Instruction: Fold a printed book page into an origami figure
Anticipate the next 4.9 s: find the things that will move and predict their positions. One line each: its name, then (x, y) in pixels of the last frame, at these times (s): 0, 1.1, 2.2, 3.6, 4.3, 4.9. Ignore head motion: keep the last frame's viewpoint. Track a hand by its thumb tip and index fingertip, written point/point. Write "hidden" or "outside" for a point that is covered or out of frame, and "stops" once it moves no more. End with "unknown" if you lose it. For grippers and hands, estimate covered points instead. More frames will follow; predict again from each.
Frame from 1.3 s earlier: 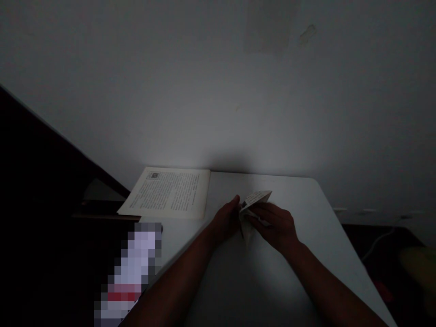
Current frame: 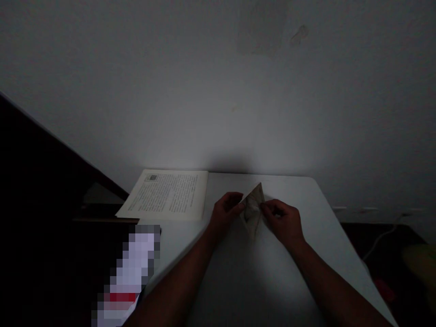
origami paper boat: (253, 211) (238, 188) (226, 174) stops
printed book page with QR code: (166, 193) (166, 193) (166, 193) (163, 195) (161, 196) (220, 214)
left hand: (243, 206)/(241, 198) (236, 197)/(228, 194) (239, 205)/(235, 212) (195, 197)/(195, 197) (192, 189)/(190, 191) (252, 204)/(245, 215)
right hand: (262, 206)/(263, 212) (258, 204)/(257, 203) (249, 185)/(254, 168) (255, 188)/(253, 180) (257, 187)/(256, 179) (257, 188)/(228, 199)

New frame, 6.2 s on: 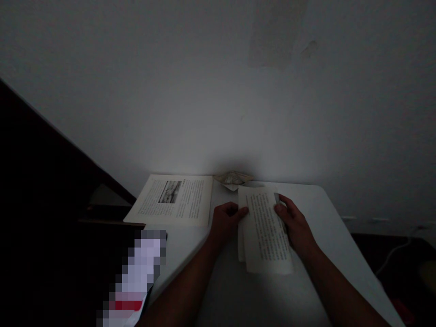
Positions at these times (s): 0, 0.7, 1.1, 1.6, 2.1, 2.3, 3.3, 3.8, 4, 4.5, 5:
printed book page with QR code: (263, 230) (260, 228) (260, 229) (260, 230) (260, 230) (260, 230) (261, 230) (259, 238) stops
left hand: (248, 209)/(241, 218) (243, 205)/(240, 216) (242, 205)/(241, 217) (240, 203)/(239, 207) (238, 202)/(238, 205) (238, 201)/(238, 206) (238, 202)/(238, 206) (236, 208)/(235, 211) stops
right hand: (276, 206)/(273, 196) (274, 209)/(276, 198) (273, 209)/(277, 198) (272, 210)/(276, 198) (271, 210)/(276, 198) (271, 210)/(276, 198) (271, 210)/(275, 198) (266, 220)/(266, 209) (264, 224)/(263, 218) stops

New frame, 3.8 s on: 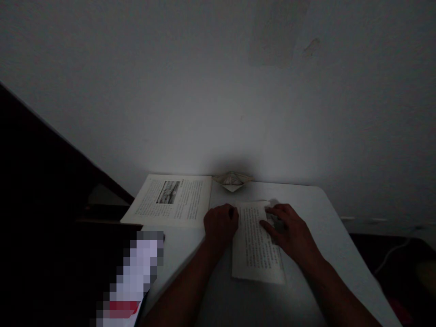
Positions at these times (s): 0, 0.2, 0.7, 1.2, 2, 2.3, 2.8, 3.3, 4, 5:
right hand: (264, 222)/(265, 210) (262, 226)/(262, 219) stops

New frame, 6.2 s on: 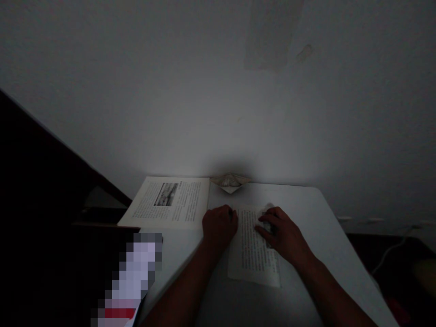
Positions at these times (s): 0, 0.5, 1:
left hand: (234, 212)/(230, 215) (234, 213)/(231, 211) (253, 231)/(252, 232)

